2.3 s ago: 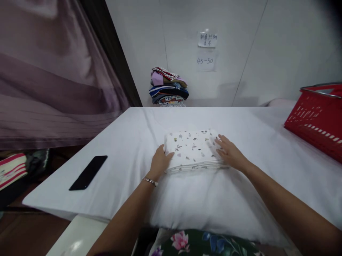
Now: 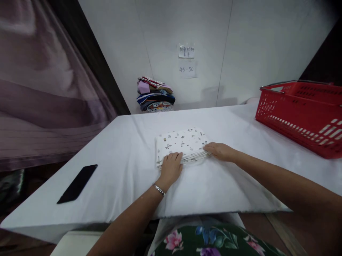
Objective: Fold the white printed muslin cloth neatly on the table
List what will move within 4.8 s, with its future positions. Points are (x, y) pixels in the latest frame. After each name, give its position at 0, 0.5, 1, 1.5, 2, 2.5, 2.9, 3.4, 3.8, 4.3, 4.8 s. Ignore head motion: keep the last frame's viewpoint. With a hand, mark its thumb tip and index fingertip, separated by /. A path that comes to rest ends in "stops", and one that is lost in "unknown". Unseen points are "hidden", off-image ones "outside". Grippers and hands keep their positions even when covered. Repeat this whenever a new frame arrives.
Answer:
white printed muslin cloth: (182, 146) (182, 145) (181, 141) (198, 148) (193, 158) (192, 154) stops
left hand: (181, 164)/(184, 154) (170, 163)/(180, 154) (166, 157)/(175, 146) (161, 131)/(168, 118) (170, 142)/(173, 138) (169, 141)/(172, 139) (172, 140)/(172, 140) stops
right hand: (212, 153)/(202, 150) (206, 155)/(199, 152) (209, 143)/(200, 141) (221, 113)/(212, 101) (204, 132)/(202, 127) (205, 131)/(207, 132) (203, 133)/(206, 133) (204, 132)/(206, 133) (203, 131)/(205, 133) (194, 140)/(192, 131) (191, 145)/(190, 135)

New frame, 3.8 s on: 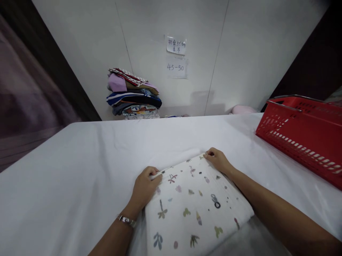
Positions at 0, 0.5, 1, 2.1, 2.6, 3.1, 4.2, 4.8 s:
white printed muslin cloth: (194, 201) (193, 203) (191, 202) (191, 198) (191, 198) (192, 198) (190, 198) (193, 192)
left hand: (159, 175)/(155, 178) (157, 175)/(158, 177) (157, 175)/(157, 175) (159, 179)/(152, 169) (156, 180)/(149, 170) (152, 180)/(152, 172) (181, 198)/(169, 179) unknown
right hand: (205, 155)/(208, 157) (196, 176)/(192, 158) (191, 183)/(187, 163) (206, 158)/(207, 159) (208, 154)/(209, 155) (210, 155)/(209, 152) (194, 170)/(195, 156) (208, 179)/(205, 166)

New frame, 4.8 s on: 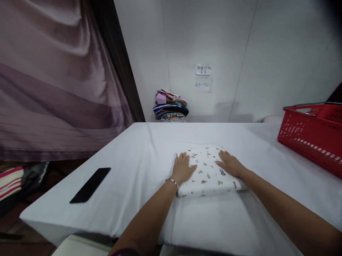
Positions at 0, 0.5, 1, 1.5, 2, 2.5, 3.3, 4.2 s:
white printed muslin cloth: (206, 170) (205, 170) (206, 169) (207, 170) (207, 170) (207, 171) (206, 174) (215, 162)
right hand: (217, 161)/(218, 154) (218, 173)/(219, 163) (213, 183)/(210, 169) (213, 186)/(211, 171) (211, 197)/(206, 179) (240, 171)/(245, 165) (237, 177)/(240, 167) (228, 142)/(230, 136)

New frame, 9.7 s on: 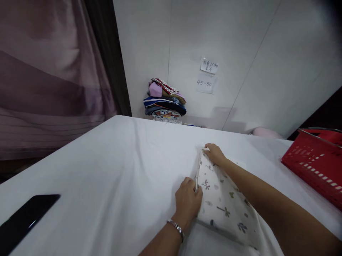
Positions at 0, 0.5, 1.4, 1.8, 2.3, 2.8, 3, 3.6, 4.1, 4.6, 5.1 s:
left hand: (197, 188)/(196, 193) (197, 187)/(196, 193) (196, 185)/(197, 194) (195, 186)/(198, 194) (195, 185)/(198, 194) (195, 184)/(197, 194) (196, 184)/(197, 195) (194, 183)/(197, 189) (197, 184)/(198, 197) (197, 188)/(193, 204) (197, 187)/(193, 203)
right hand: (205, 151)/(204, 149) (207, 150)/(206, 151) (204, 150)/(203, 152) (203, 150)/(202, 152) (201, 161)/(201, 154) (202, 167)/(201, 159) (208, 156)/(205, 152) (206, 150)/(205, 150) (205, 151)/(204, 151) (205, 150)/(203, 151) (223, 157)/(221, 156)

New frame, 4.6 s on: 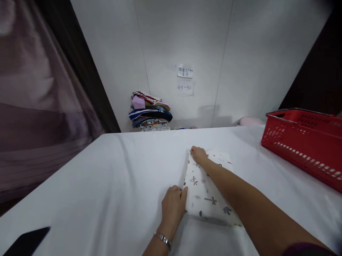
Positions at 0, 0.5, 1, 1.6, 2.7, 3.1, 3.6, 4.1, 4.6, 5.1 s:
right hand: (192, 150)/(191, 152) (208, 153)/(207, 152) (208, 151)/(207, 151) (207, 159)/(207, 151) (224, 153)/(222, 153) (225, 152)/(223, 153) (200, 165)/(197, 156) (199, 162)/(197, 154) (196, 155)/(193, 152) (193, 153)/(191, 149)

